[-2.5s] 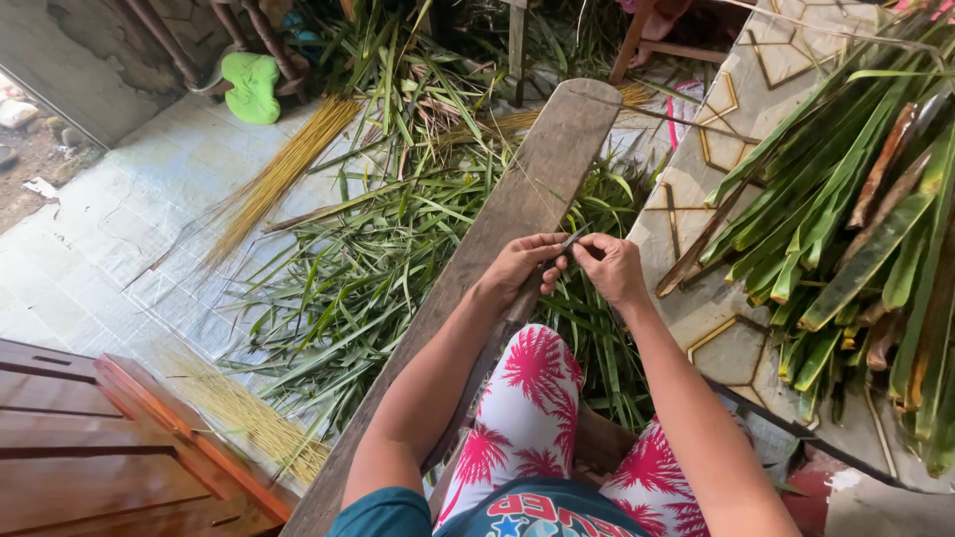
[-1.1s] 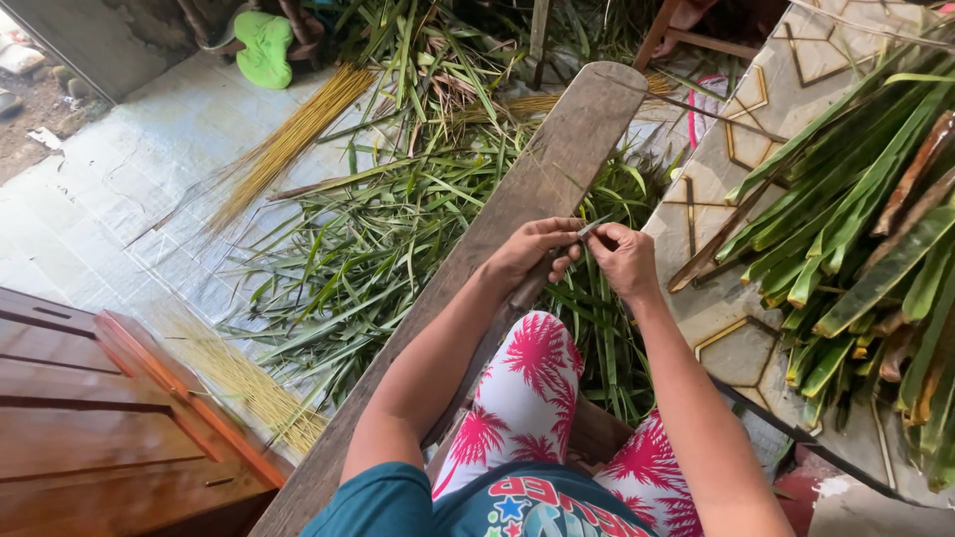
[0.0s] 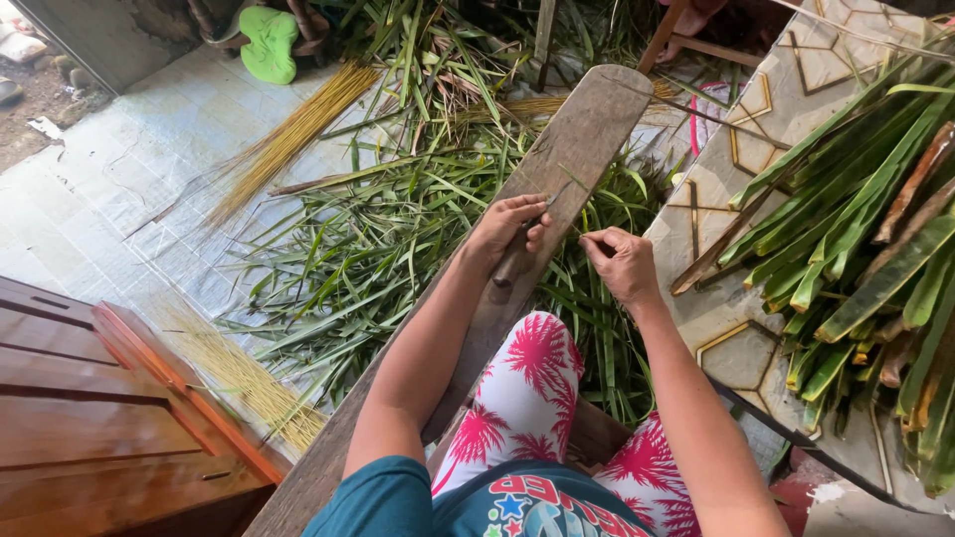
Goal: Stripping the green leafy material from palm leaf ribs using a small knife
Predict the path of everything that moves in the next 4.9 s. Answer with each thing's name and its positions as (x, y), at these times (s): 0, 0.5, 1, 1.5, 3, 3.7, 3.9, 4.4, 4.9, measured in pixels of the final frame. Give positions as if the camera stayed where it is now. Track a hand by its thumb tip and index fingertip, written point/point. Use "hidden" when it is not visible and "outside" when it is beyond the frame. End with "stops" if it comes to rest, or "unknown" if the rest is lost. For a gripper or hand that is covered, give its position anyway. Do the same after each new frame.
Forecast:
small wooden-handled knife: (524, 236) (556, 257) (551, 254) (557, 257) (532, 242) (559, 253) (555, 250) (561, 252) (536, 239)
thin palm leaf rib: (539, 186) (549, 169) (549, 171) (554, 168) (554, 167) (554, 166) (551, 168) (555, 165) (548, 175)
left hand: (545, 206)/(549, 197) (577, 234)/(583, 223) (571, 230)/(578, 220) (578, 234)/(583, 223) (549, 209)/(557, 197) (579, 229)/(586, 220) (575, 226)/(580, 217) (582, 231)/(588, 221) (551, 211)/(556, 201)

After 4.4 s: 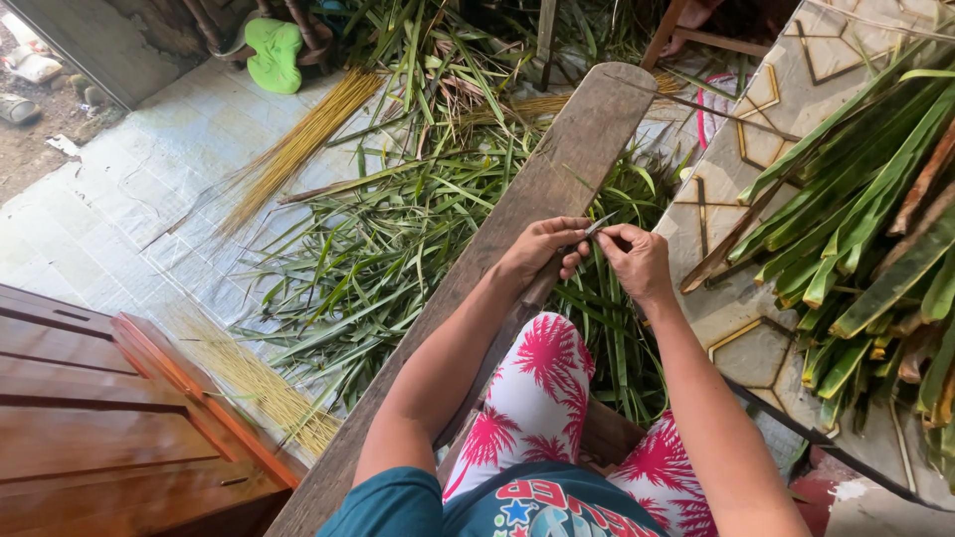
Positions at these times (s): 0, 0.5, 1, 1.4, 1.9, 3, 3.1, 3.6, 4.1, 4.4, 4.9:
small wooden-handled knife: (564, 254) (538, 241) (563, 255) (540, 241) (565, 254) (551, 241) (551, 240) (547, 240) (516, 224) (497, 216) (438, 202)
thin palm leaf rib: (555, 167) (548, 177) (555, 167) (550, 174) (559, 159) (548, 183) (548, 182) (543, 190) (521, 195) (511, 190) (503, 193)
left hand: (584, 232)/(590, 222) (552, 213)/(558, 202) (583, 230)/(587, 221) (555, 211)/(558, 203) (583, 234)/(591, 216) (568, 217)/(570, 211) (568, 217)/(570, 212) (565, 219)/(567, 213) (530, 197)/(532, 190) (508, 186)/(511, 179) (436, 174)/(438, 165)
right hand: (596, 235)/(596, 232) (590, 236)/(590, 232) (591, 234)/(593, 230) (589, 237)/(588, 232) (601, 232)/(602, 227) (587, 236)/(586, 230) (587, 238)/(586, 232) (585, 240)/(585, 235) (584, 243)/(582, 238) (582, 245)/(580, 241) (581, 248)/(580, 246)

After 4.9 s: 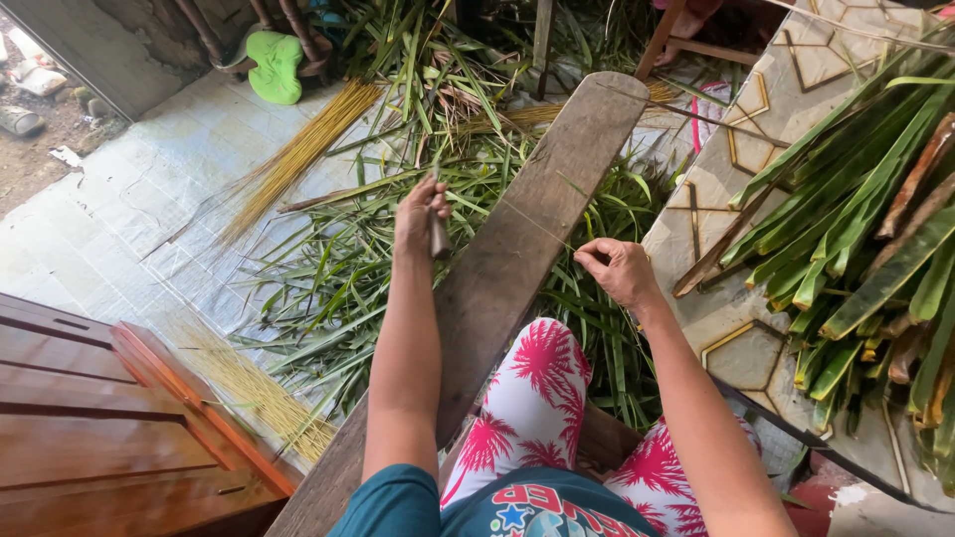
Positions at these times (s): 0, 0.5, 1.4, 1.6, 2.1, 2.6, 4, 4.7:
small wooden-handled knife: (436, 210) (445, 231) (489, 229) (543, 243) (540, 240) (536, 237) (555, 264) (555, 261)
thin palm leaf rib: (500, 201) (519, 177) (527, 170) (533, 167) (526, 177) (532, 167) (541, 168) (543, 158)
left hand: (433, 183)/(435, 174) (449, 200)/(427, 190) (500, 178)/(477, 152) (562, 206)/(562, 198) (563, 229)/(558, 227) (563, 224)/(556, 227) (574, 240)/(579, 234) (578, 237)/(581, 231)

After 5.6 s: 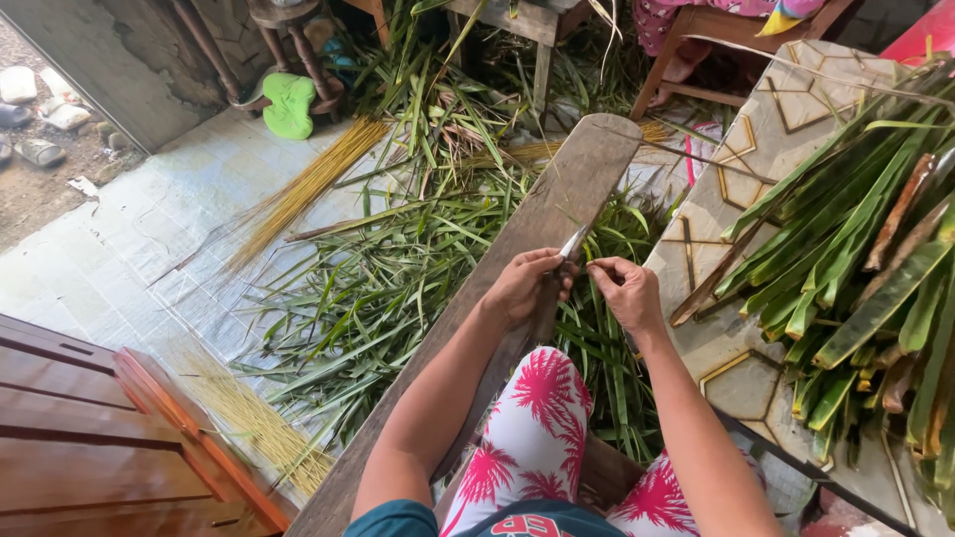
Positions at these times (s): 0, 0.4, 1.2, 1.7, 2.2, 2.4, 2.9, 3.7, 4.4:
small wooden-handled knife: (552, 273) (561, 286) (563, 285) (565, 286) (564, 288) (565, 288) (563, 285) (537, 269) (491, 245)
thin palm leaf rib: (558, 186) (552, 197) (551, 199) (557, 197) (554, 199) (553, 199) (553, 200) (535, 210) (504, 226)
left hand: (563, 257)/(573, 254) (575, 266)/(583, 254) (576, 267)/(579, 258) (578, 271)/(583, 261) (578, 269)/(583, 261) (578, 269)/(583, 262) (575, 268)/(581, 260) (548, 247)/(554, 239) (495, 220)/(498, 211)
right hand: (591, 268)/(591, 264) (591, 268)/(589, 264) (586, 271)/(586, 268) (589, 274)/(590, 277) (589, 274)/(588, 277) (591, 272)/(589, 278) (588, 273)/(585, 277) (579, 280)/(576, 284) (575, 288)/(571, 290)

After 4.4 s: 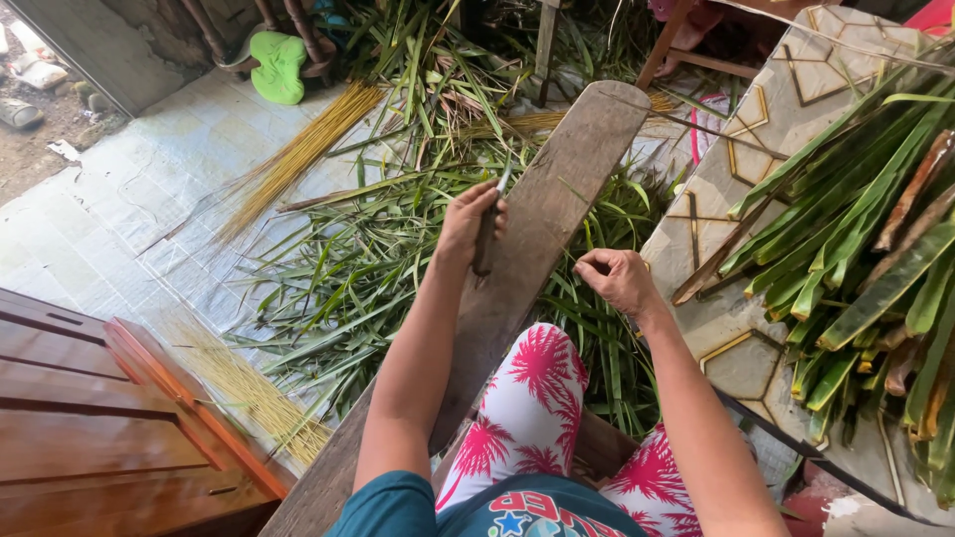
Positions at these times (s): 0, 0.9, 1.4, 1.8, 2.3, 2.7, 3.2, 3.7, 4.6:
small wooden-handled knife: (491, 218) (526, 249) (563, 263) (563, 262) (558, 261) (530, 239) (474, 214) (547, 258) (502, 227)
thin palm leaf rib: (506, 198) (556, 165) (553, 166) (549, 169) (544, 169) (527, 198) (504, 200) (541, 173) (518, 193)
left hand: (496, 191)/(499, 182) (543, 218)/(553, 205) (576, 244)/(584, 234) (579, 243)/(585, 235) (572, 241)/(577, 231) (540, 214)/(544, 205) (474, 188)/(475, 180) (561, 243)/(569, 230) (510, 200)/(513, 191)
right hand: (578, 264)/(574, 267) (588, 252)/(588, 250) (591, 248)/(591, 243) (590, 248)/(591, 245) (586, 250)/(586, 245) (581, 254)/(580, 250) (576, 265)/(574, 262) (584, 250)/(584, 246) (576, 256)/(575, 250)

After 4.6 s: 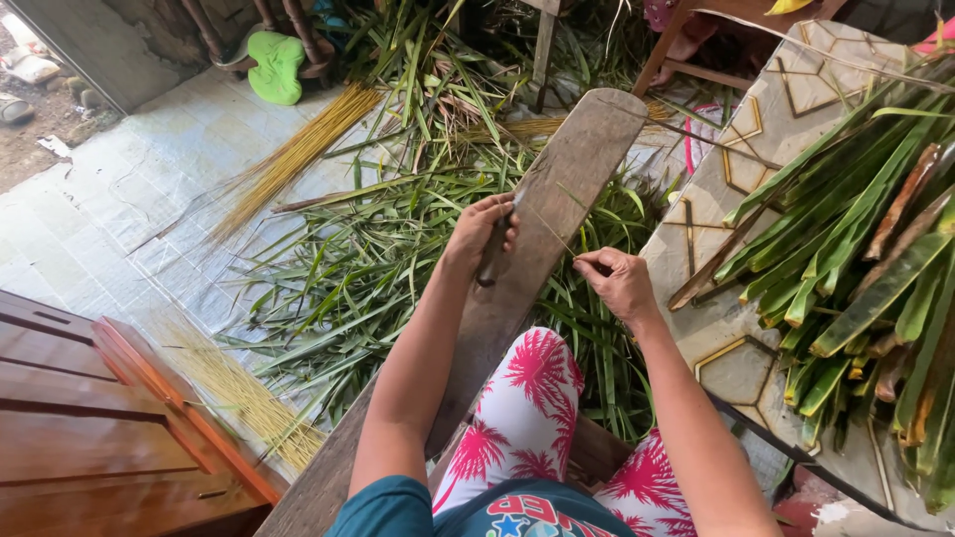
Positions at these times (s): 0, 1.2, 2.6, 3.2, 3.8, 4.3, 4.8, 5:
small wooden-handled knife: (501, 231) (542, 259) (468, 213) (448, 238) (452, 261) (474, 241) (559, 260) (555, 261)
thin palm leaf rib: (518, 198) (540, 181) (501, 199) (536, 175) (533, 174) (543, 163) stops
left hand: (510, 205)/(513, 197) (558, 241)/(563, 231) (468, 186)/(470, 173) (453, 197)/(438, 189) (491, 237)/(485, 241) (497, 194)/(483, 165) (574, 237)/(580, 233) (569, 239)/(574, 230)

